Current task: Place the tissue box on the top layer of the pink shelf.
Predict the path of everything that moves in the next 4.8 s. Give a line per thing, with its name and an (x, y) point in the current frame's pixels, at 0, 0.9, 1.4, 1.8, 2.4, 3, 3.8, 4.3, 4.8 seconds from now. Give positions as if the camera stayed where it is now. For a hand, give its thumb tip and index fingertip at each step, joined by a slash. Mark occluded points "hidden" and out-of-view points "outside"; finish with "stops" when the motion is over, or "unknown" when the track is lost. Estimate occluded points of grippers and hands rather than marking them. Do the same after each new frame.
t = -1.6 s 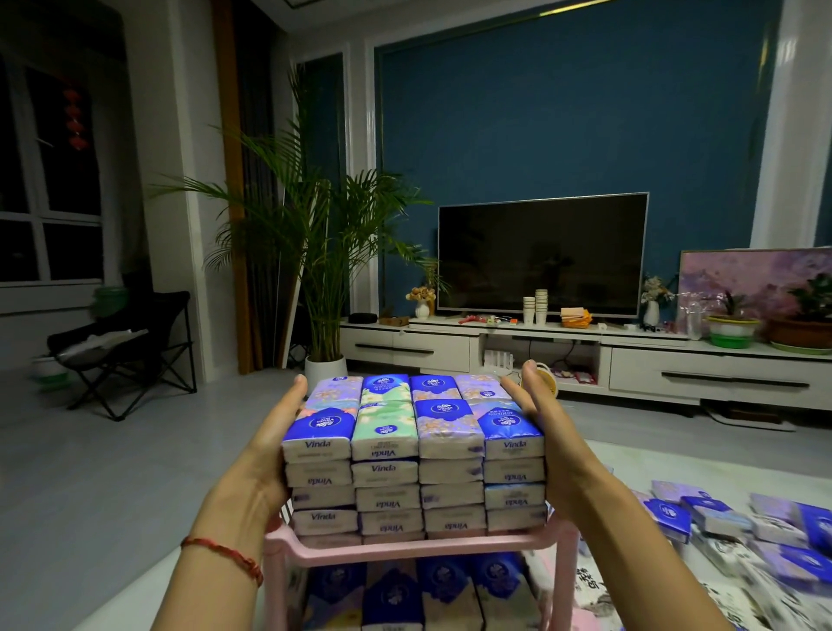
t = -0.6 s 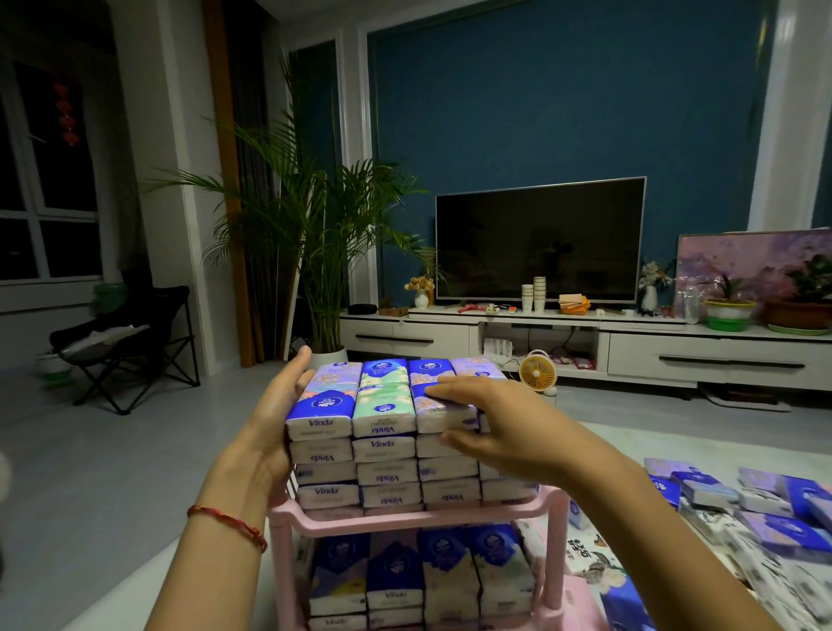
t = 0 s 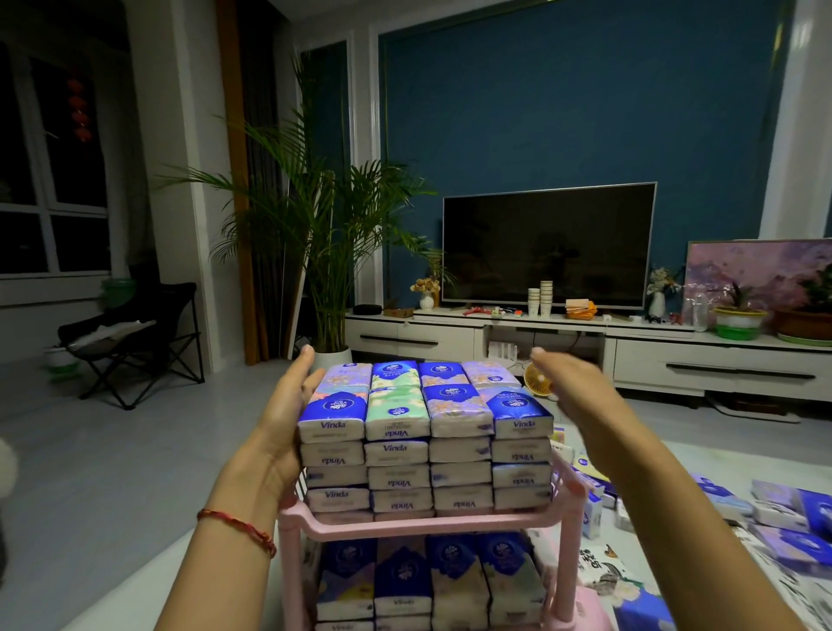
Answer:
white printed tissue pack: hidden hidden hidden hidden hidden hidden (642, 523) (554, 390) (540, 434)
left hand: (320, 346)/(356, 370) (336, 369)/(372, 406) (332, 370)/(366, 410) (286, 352)/(312, 383) (708, 481)/(721, 504) (636, 544)/(629, 513) (648, 544)/(668, 543) (536, 321)/(580, 319) (570, 341)/(606, 337)
right hand: (529, 348)/(523, 349) (518, 374)/(489, 411) (517, 381)/(492, 414) (538, 354)/(504, 382) (635, 528)/(621, 517) (642, 521)/(632, 496) (638, 545)/(637, 509) (545, 413)/(552, 369) (527, 431)/(522, 385)

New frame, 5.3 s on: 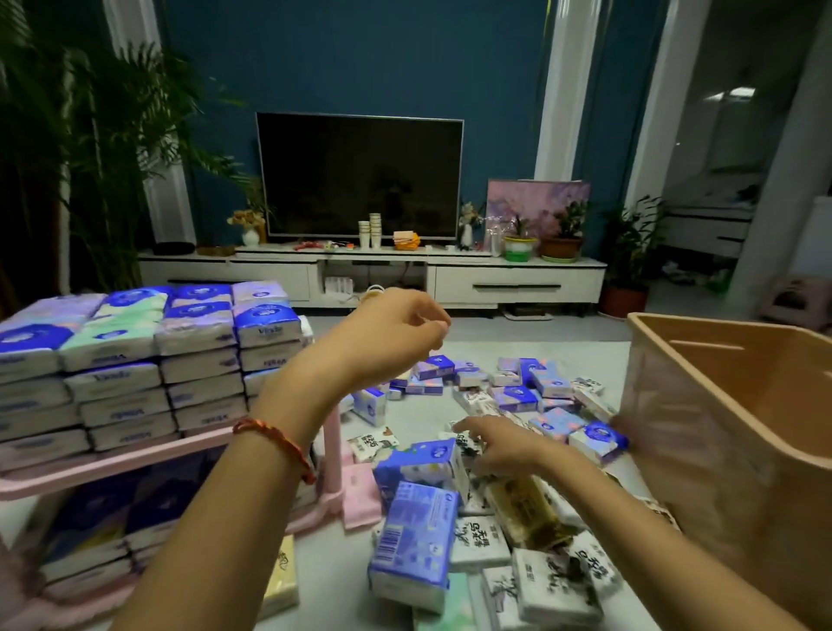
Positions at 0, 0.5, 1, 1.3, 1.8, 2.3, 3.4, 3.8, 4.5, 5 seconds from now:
white printed tissue pack: (471, 444) (387, 324) (317, 357) (328, 364) (312, 357) stops
white printed tissue pack: hidden hidden hidden hidden hidden hidden (421, 370) (155, 221) outside outside
white printed tissue pack: hidden hidden hidden hidden hidden (519, 429) (524, 426) (333, 266) outside (32, 350)
left hand: (446, 318)/(456, 317) (212, 215)/(240, 210) (166, 211)/(195, 208) (244, 229)/(268, 225) (454, 407)/(457, 423) (478, 422)/(474, 433) (448, 329)/(444, 359) (155, 174)/(175, 207) outside outside
right hand: (467, 460)/(453, 432) (378, 341)/(390, 286) (306, 365)/(296, 329) (300, 361)/(289, 329) (519, 438)/(531, 413) (509, 425)/(518, 415) (516, 439)/(511, 391) (325, 276)/(329, 233) outside (3, 337)/(22, 327)

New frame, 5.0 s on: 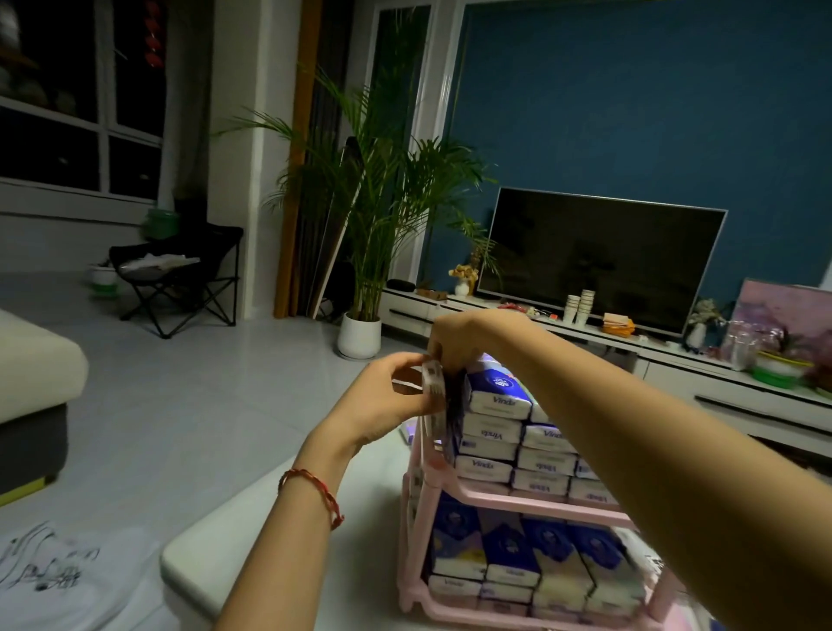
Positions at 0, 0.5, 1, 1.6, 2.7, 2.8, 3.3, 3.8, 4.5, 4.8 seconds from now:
white printed tissue pack: (433, 401) (439, 410) (445, 412) hidden (434, 418) stops
left hand: (449, 397)/(440, 357) (440, 406)/(447, 383) (446, 359)/(456, 368) (501, 318)/(522, 379) outside outside (817, 568)/(831, 578) (792, 548)/(810, 556) outside outside
right hand: (438, 364)/(436, 357) (473, 313)/(449, 310) (610, 340)/(594, 321) (661, 353)/(631, 365) outside outside outside outside outside outside

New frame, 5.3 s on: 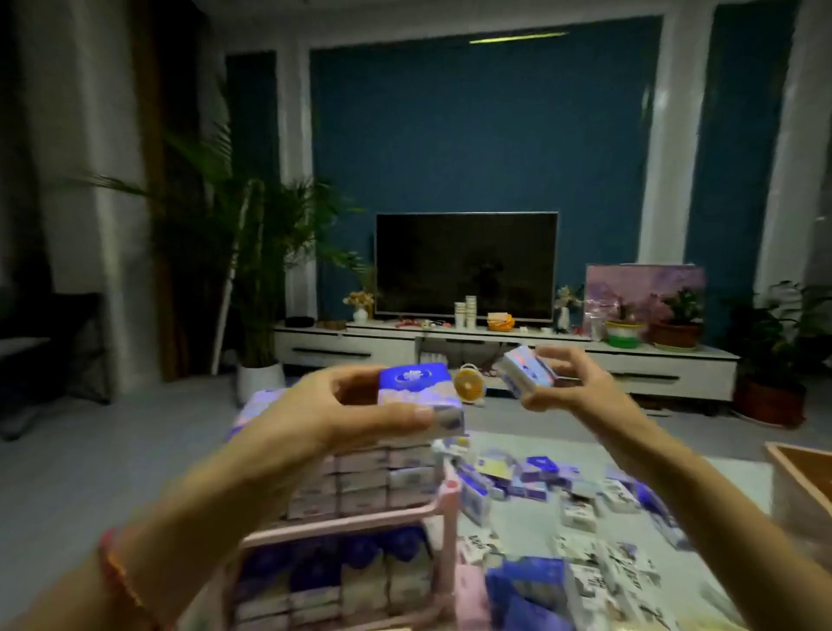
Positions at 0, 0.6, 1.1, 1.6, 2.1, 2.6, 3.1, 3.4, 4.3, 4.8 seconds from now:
blue and lilac tissue pack: (420, 397) (261, 388) stops
light blue floral tissue pack: (524, 372) (313, 383) (305, 387) stops
blue Vinda tissue pack: (565, 479) (565, 479) (565, 479) (565, 479) (560, 470) (584, 484) (410, 342) (366, 381) (349, 386) (349, 386)
blue and purple tissue pack: (539, 468) (539, 468) (539, 468) (539, 468) (539, 468) (557, 465) (401, 274) (265, 350) (337, 321) (404, 378)
left hand: (443, 438)/(437, 388) (273, 396)/(263, 368) (275, 366)/(253, 332) (550, 539)/(562, 534) (536, 483)/(532, 463) (560, 456)/(531, 445) (412, 259)/(392, 289) (287, 324)/(278, 360) (364, 304)/(363, 340) (289, 380)/(296, 361)
right hand: (518, 400)/(525, 353) (327, 397)/(311, 361) (314, 374)/(315, 341) (587, 485)/(581, 486) (557, 480)/(567, 470) (576, 479)/(597, 466) (400, 347)/(427, 333) (346, 385)/(375, 372) (334, 330)/(334, 297) (415, 372)/(417, 376)

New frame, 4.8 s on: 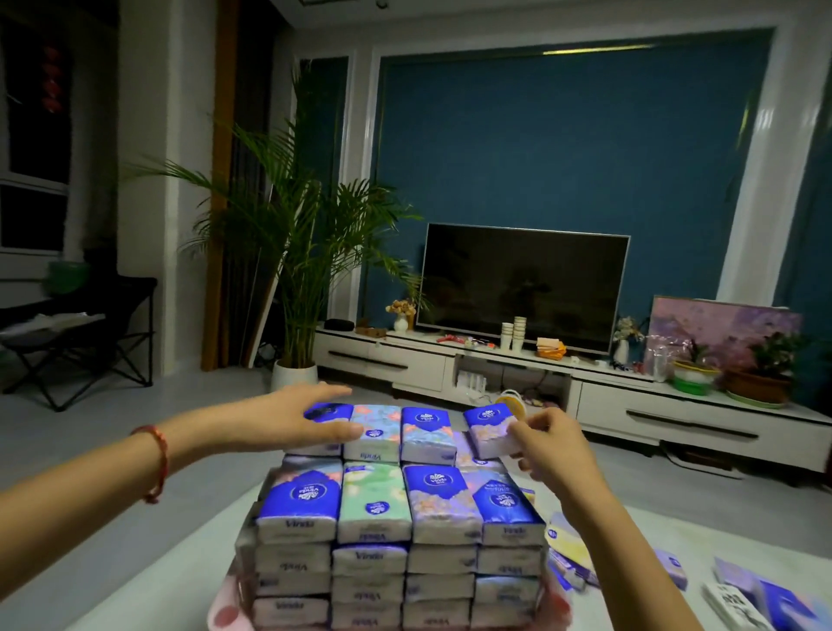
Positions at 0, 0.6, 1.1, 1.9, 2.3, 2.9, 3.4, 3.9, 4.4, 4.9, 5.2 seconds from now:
blue and purple tissue pack: (493, 429) (467, 428) stops
light blue pink-flowered tissue pack: (543, 584) (543, 584) (543, 584) (543, 584) (543, 584) (573, 546) (387, 458) (305, 475) stops
light blue yellow-flowered tissue pack: (551, 559) (551, 559) (551, 559) (551, 559) (551, 559) (589, 542) (430, 430) (400, 445) (372, 476) stops
left hand: (368, 435)/(363, 391) (368, 447)/(385, 393) (374, 462)/(384, 404) outside outside/(624, 617) outside/(704, 616) (450, 471)/(382, 341) (327, 502)/(319, 408) (299, 479)/(304, 428) (310, 498)/(305, 422) (309, 506)/(301, 422)
right hand: (511, 425)/(514, 431) (443, 435)/(444, 394) (445, 433)/(444, 398) outside (581, 598)/(585, 547) (596, 532)/(592, 525) (430, 427)/(418, 426) (397, 431)/(415, 439) (367, 489)/(378, 456) (377, 502)/(383, 462) (383, 508)/(383, 466)

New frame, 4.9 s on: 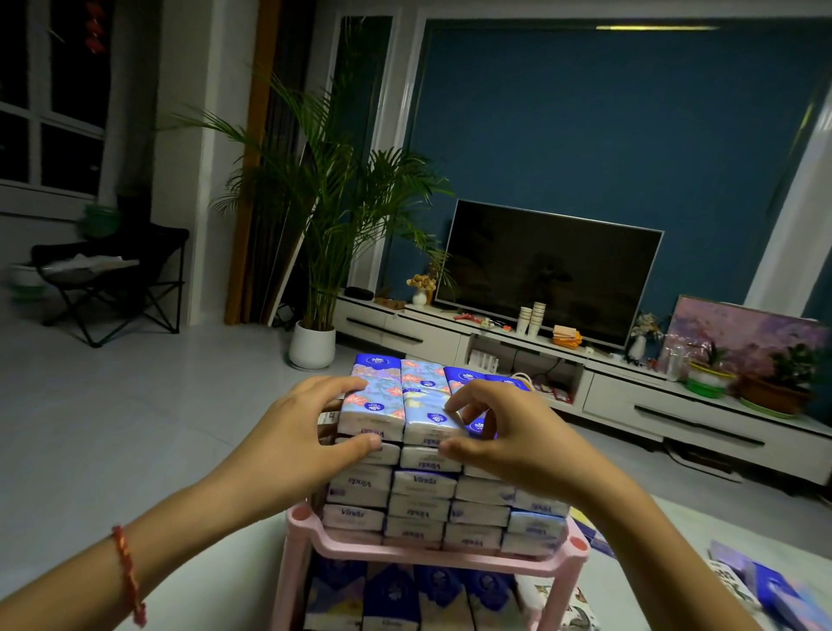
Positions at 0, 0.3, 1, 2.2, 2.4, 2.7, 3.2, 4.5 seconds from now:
pastel blue floral tissue pack: (625, 543) (625, 543) (625, 543) (626, 624) outside (668, 578) (575, 409) (500, 419)
lilac tissue pack: (668, 539) (668, 539) (668, 539) (663, 602) (667, 608) (684, 561) (619, 400) (552, 441)
left hand: (377, 426)/(372, 364) (375, 433)/(368, 363) outside outside/(623, 590) (669, 629)/(621, 583) (694, 618)/(652, 540) (580, 447)/(612, 352) (490, 445)/(502, 375)
right hand: (435, 436)/(439, 405) (439, 441)/(440, 408) (686, 541)/(697, 556) outside/(641, 570) (657, 623)/(643, 575) (671, 576)/(681, 545) (608, 401)/(625, 391) (535, 462)/(528, 413)

